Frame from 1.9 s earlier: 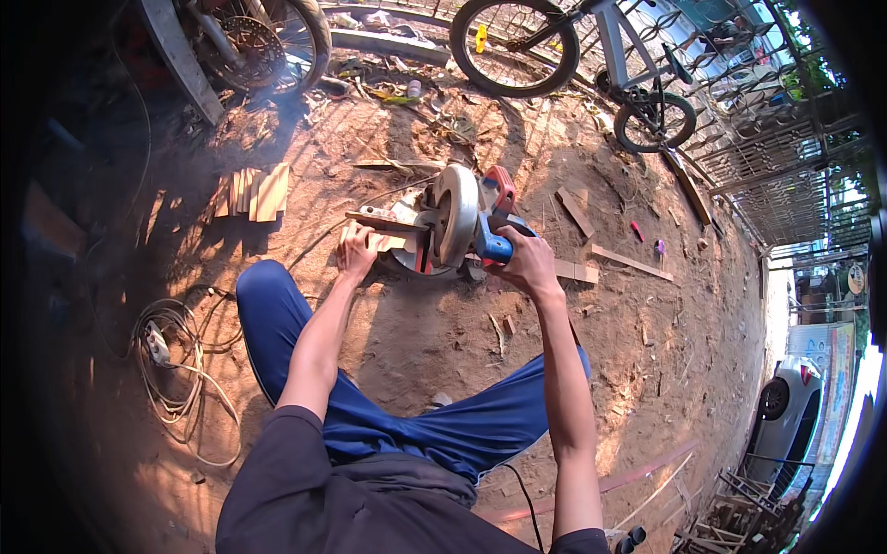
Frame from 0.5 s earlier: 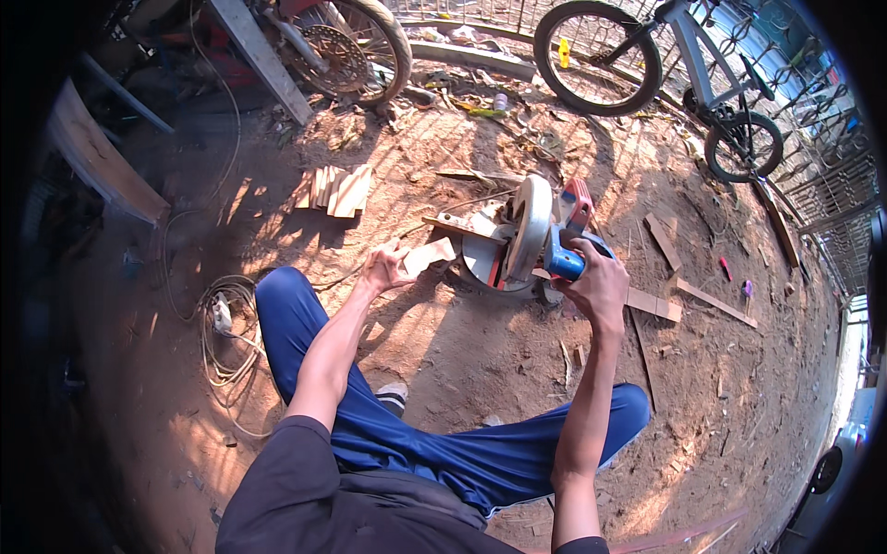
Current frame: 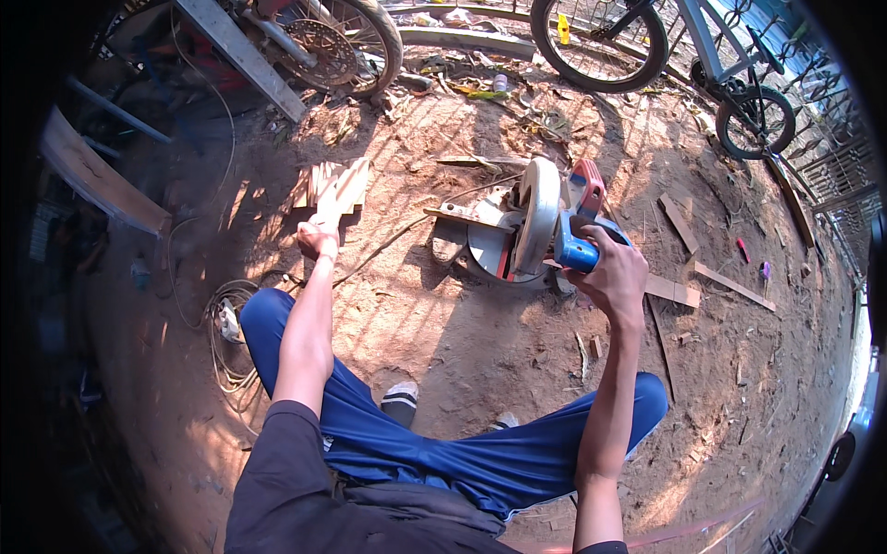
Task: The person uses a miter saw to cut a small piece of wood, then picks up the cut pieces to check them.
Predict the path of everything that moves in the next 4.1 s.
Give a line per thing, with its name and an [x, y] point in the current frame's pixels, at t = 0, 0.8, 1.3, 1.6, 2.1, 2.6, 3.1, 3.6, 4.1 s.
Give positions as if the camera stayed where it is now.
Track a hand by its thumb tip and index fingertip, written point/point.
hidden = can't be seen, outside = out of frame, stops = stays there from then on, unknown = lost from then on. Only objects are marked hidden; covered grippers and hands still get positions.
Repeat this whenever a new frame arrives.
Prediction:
long marked wooden plank: [651, 285] [651, 285] [621, 275] [622, 277] [617, 273] [593, 273] [581, 262] [573, 256] [573, 257]
small cut wood piece: [328, 208] [344, 190] stops
left hand: [335, 214]/[322, 223] [386, 246]/[370, 221] [404, 235]/[389, 203] [394, 239]/[377, 211] [404, 242]/[385, 210] [403, 243]/[388, 208] [406, 242]/[391, 210] [390, 236]/[384, 207] [393, 232]/[385, 204]
right hand: [572, 273]/[586, 234] [562, 270]/[599, 217] [636, 287]/[647, 259] [642, 296]/[646, 266] [636, 279]/[633, 268] [615, 298]/[615, 266] [599, 288]/[603, 255] [588, 283]/[591, 231] [584, 281]/[588, 236]

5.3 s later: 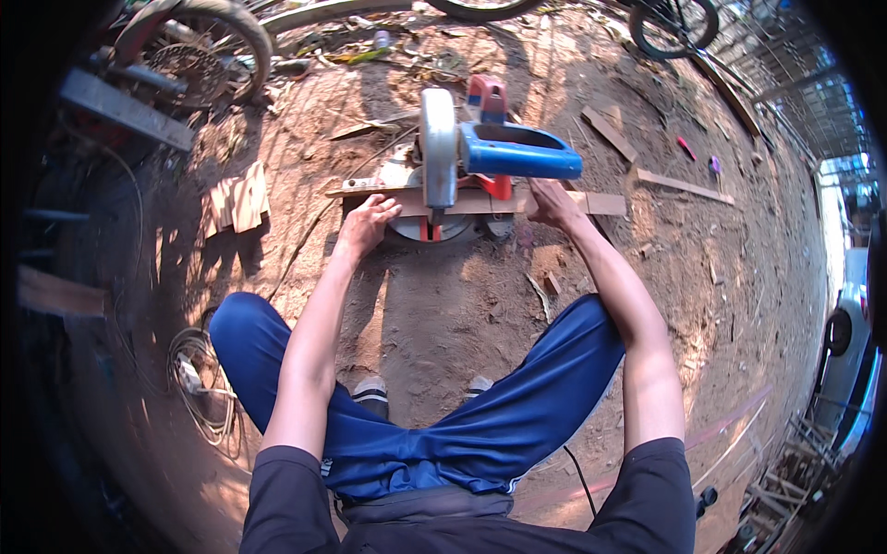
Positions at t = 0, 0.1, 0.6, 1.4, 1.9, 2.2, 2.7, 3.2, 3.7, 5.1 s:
miter saw with blue handle: [456, 152] [456, 152] [456, 152] [452, 155] [447, 156] [443, 157] [442, 156] [443, 155] [463, 157] [464, 189]
long marked wooden plank: [496, 201] [494, 202] [498, 202] [484, 197] [493, 193] [482, 194] [464, 195] [483, 199] [512, 202] [509, 200]
left hand: [381, 219]/[397, 209] [388, 223]/[400, 210] [392, 224]/[407, 209] [390, 211]/[397, 202] [381, 209]/[391, 203] [374, 211]/[387, 204] [376, 211]/[385, 206] [374, 219]/[390, 205] [388, 227]/[400, 208] [398, 228]/[403, 203]
right hand: [531, 216]/[524, 169] [533, 217]/[528, 167] [566, 164]/[572, 141] [487, 179]/[510, 145] [489, 174]/[509, 152] [490, 171]/[501, 144] [504, 173]/[525, 152] [510, 158]/[507, 151] [519, 192]/[511, 163] [514, 258]/[500, 230]

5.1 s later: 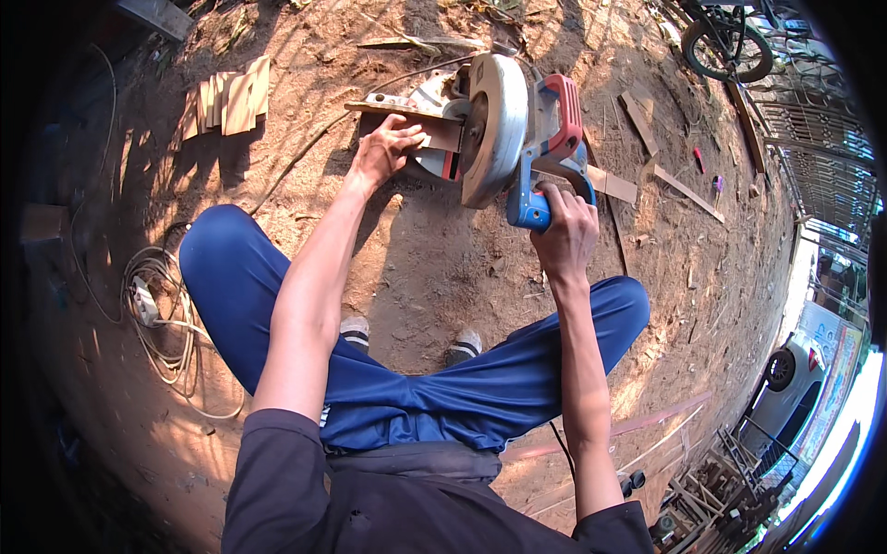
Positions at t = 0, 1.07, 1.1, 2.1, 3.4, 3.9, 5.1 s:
long marked wooden plank: [538, 158] [540, 163] [541, 163] [541, 166] [585, 179] [584, 173] [585, 151]
left hand: [412, 157]/[424, 132] [405, 154]/[427, 135] [405, 153]/[427, 136] [394, 151]/[418, 136] [400, 165]/[417, 137] [405, 150]/[419, 137] [408, 152]/[419, 142]
right hand: [543, 220]/[541, 190] [543, 217]/[542, 189] [543, 217]/[542, 189] [540, 211]/[540, 188] [537, 220]/[536, 197] [533, 219]/[539, 203] [528, 225]/[532, 213]

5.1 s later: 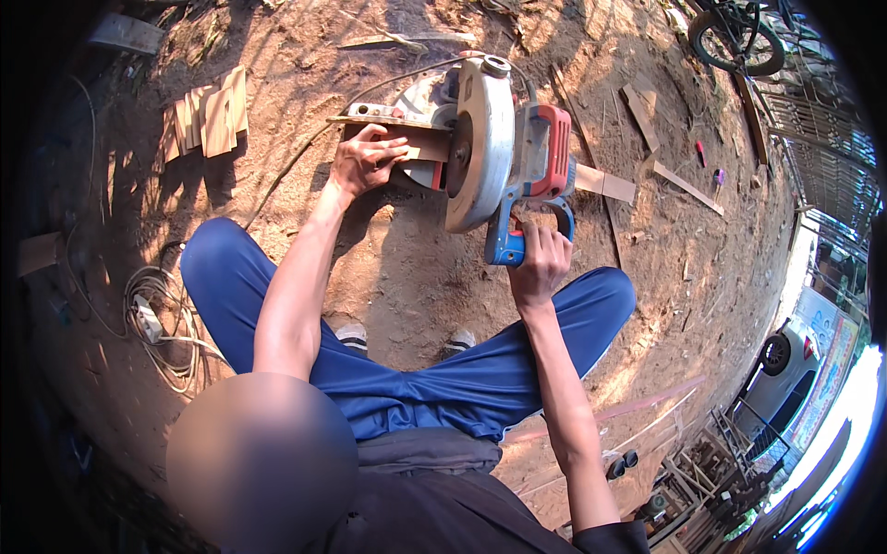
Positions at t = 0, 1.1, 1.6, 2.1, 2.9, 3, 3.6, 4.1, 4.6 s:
miter saw with blue handle: [499, 151] [497, 150] [493, 149] [510, 144] [518, 135] stops
long marked wooden plank: [579, 177] [578, 177] [570, 179] [642, 230] stops
small cut wood piece: hidden hidden hidden [424, 136] [419, 138] [417, 138] [288, 136] [194, 154] [217, 106]
left hand: [397, 158]/[407, 149] [393, 159]/[405, 148] [395, 157]/[408, 147] [400, 153]/[408, 139] [407, 158]/[407, 128] [400, 156]/[404, 128] [294, 157]/[272, 152] [217, 145]/[205, 155] [226, 114]/[210, 119]
right hand: [519, 239]/[524, 228] [516, 236]/[521, 226] [505, 236]/[511, 225] [543, 226]/[542, 205] [528, 222]/[575, 151] [528, 222]/[575, 151] [522, 215]/[577, 146] [522, 207]/[577, 148] [524, 206]/[574, 155]

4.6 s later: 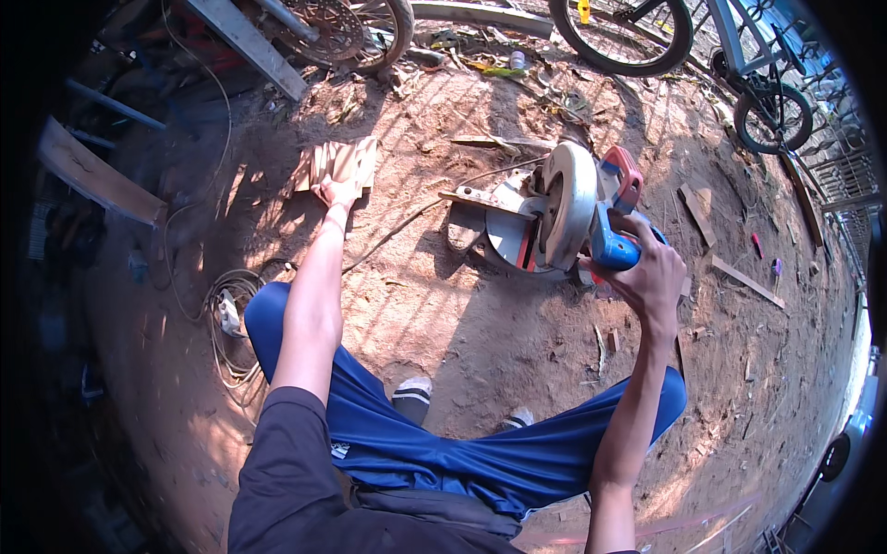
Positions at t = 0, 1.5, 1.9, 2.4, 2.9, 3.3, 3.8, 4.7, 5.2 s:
long marked wooden plank: [685, 285] [685, 285] [685, 285] [631, 268] [633, 265] [612, 263] [606, 265] [545, 244] [538, 234]
left hand: [350, 176]/[336, 175] [388, 180]/[407, 155] [387, 172]/[374, 138] [275, 114]/[274, 97] outside outside [204, 552]/[193, 534] [213, 502]/[219, 479] [467, 145]/[465, 143]
right hand: [584, 264]/[624, 226] [586, 258]/[625, 220] [707, 211]/[696, 198] [637, 300]/[645, 259] [649, 268]/[646, 250] [649, 295]/[654, 269] [670, 324]/[680, 297] [610, 270]/[614, 240] [617, 265]/[626, 227]

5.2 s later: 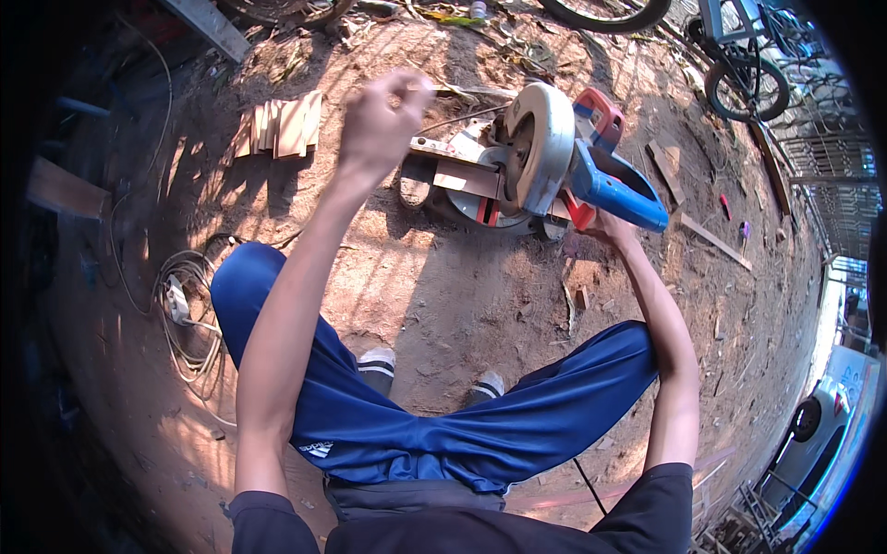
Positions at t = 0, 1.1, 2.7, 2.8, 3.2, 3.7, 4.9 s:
miter saw with blue handle: [554, 155] [554, 155] [555, 154] [554, 157] [554, 161] [541, 186] [538, 188]
left hand: [424, 83]/[421, 83] [447, 193]/[455, 182] [446, 195]/[464, 178] [451, 173]/[458, 166] [447, 203]/[458, 184] [439, 202]/[461, 185] [436, 202]/[459, 182]
right hand: [583, 220]/[593, 181] [574, 234]/[584, 185] [604, 216]/[644, 165] [577, 229]/[619, 189] [583, 219]/[598, 174] [572, 268]/[573, 245] [560, 267]/[563, 245]

